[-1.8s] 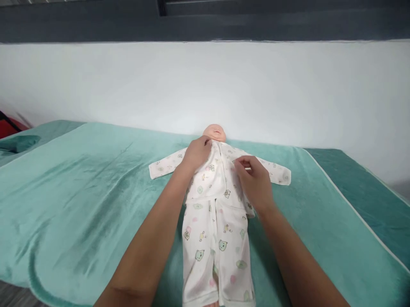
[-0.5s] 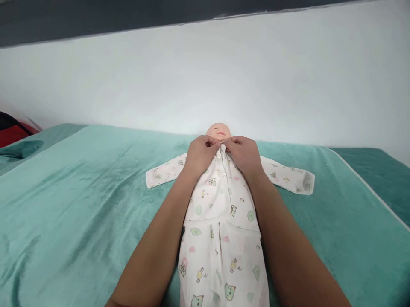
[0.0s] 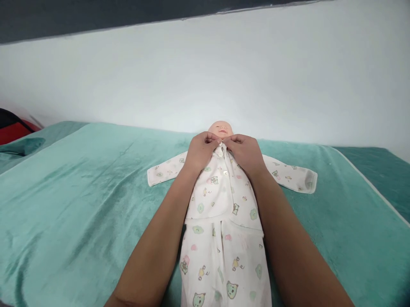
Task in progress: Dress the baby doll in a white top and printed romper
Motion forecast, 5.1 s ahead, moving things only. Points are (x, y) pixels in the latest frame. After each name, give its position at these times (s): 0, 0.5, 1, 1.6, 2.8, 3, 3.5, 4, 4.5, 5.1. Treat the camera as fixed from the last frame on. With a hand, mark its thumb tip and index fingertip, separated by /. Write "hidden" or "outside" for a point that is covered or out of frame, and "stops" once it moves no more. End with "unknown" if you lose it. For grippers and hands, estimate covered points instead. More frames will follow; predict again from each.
left hand: (220, 141)/(220, 142) (219, 140)/(218, 141) (217, 145)/(221, 141) (210, 153)/(221, 149) (215, 158)/(220, 157) (216, 159)/(220, 158) (223, 158)/(221, 163) (221, 157)/(221, 160) (222, 160)/(222, 165) (221, 157)/(222, 168)
right hand: (225, 141)/(223, 145) (224, 141)/(221, 146) (224, 148)/(222, 143) (230, 155)/(219, 154) (226, 160)/(227, 163) (230, 155)/(228, 159) (230, 157)/(226, 158) (231, 157)/(227, 156) (229, 158)/(223, 156) (224, 162)/(223, 158)

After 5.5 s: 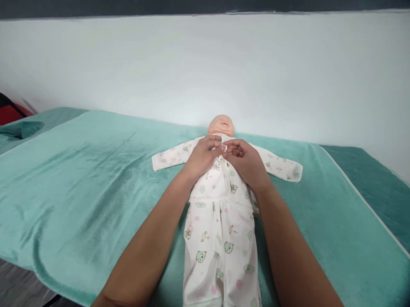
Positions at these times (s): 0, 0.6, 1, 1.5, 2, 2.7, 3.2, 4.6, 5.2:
left hand: (225, 146)/(226, 153) (220, 148)/(223, 156) (220, 150)/(218, 158) (219, 149)/(219, 147) (223, 161)/(223, 165) (228, 162)/(226, 167) (228, 163)/(224, 170) (219, 168)/(222, 174) (218, 168)/(221, 173)
right hand: (223, 152)/(224, 146) (225, 151)/(228, 147) (229, 149)/(227, 147) (232, 150)/(227, 148) (224, 164)/(238, 173) (232, 162)/(234, 167) (229, 159)/(235, 169) (229, 157)/(236, 163) (230, 159)/(233, 163)

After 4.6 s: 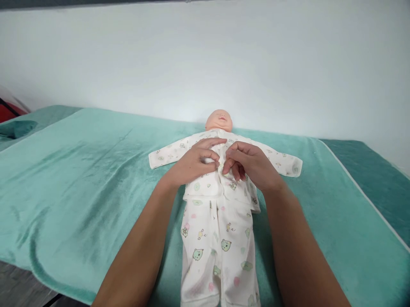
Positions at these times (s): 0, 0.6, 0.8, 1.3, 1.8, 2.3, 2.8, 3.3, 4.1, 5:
left hand: (216, 164)/(219, 171) (216, 164)/(219, 169) (216, 164)/(219, 168) (217, 163)/(219, 166) (219, 162)/(219, 163) (212, 146)/(226, 136) (210, 145)/(222, 129) (210, 145)/(227, 136) (227, 183)/(222, 190) (209, 173)/(211, 177)
right hand: (226, 152)/(233, 158) (228, 154)/(230, 159) (227, 154)/(230, 159) (225, 155)/(230, 161) (226, 152)/(230, 159) (230, 142)/(227, 138) (223, 139)/(219, 132) (224, 136)/(217, 130) (229, 171)/(227, 149) (224, 175)/(226, 152)

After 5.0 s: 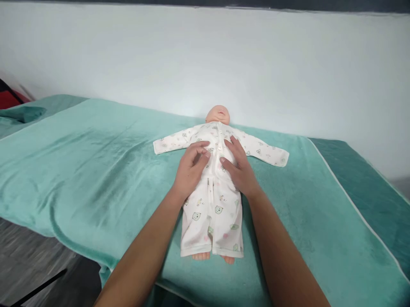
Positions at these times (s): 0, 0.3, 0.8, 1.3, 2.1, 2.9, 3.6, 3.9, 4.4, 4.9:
left hand: (208, 154)/(210, 157) (203, 155)/(201, 170) (189, 149)/(190, 160) (161, 149)/(161, 135) (156, 152)/(155, 139) (205, 254)/(211, 244) (181, 158)/(181, 156) (190, 150)/(192, 152) (187, 155)/(188, 156) (186, 153)/(187, 155)

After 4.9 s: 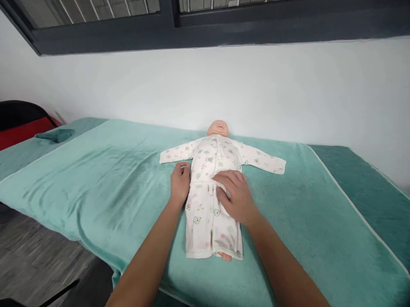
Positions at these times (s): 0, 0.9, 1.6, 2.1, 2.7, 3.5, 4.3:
left hand: (189, 164)/(191, 166) (196, 156)/(197, 154) (204, 153)/(204, 149) (203, 154)/(203, 149) (204, 160)/(202, 152) (199, 158)/(201, 156) (193, 162)/(193, 154)
right hand: (220, 186)/(212, 181) (245, 165)/(246, 168) (239, 163)/(240, 170) (270, 166)/(279, 164) (272, 170)/(289, 164) (243, 167)/(243, 177) (243, 167)/(248, 179)

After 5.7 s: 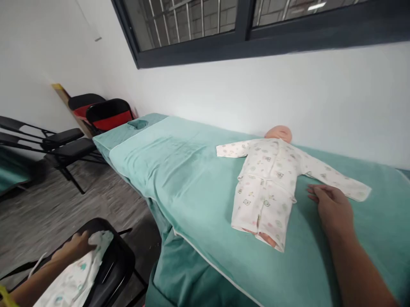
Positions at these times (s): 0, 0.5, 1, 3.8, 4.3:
right hand: (314, 186)/(313, 186) (306, 189)/(304, 188) (307, 195)/(312, 190) unknown

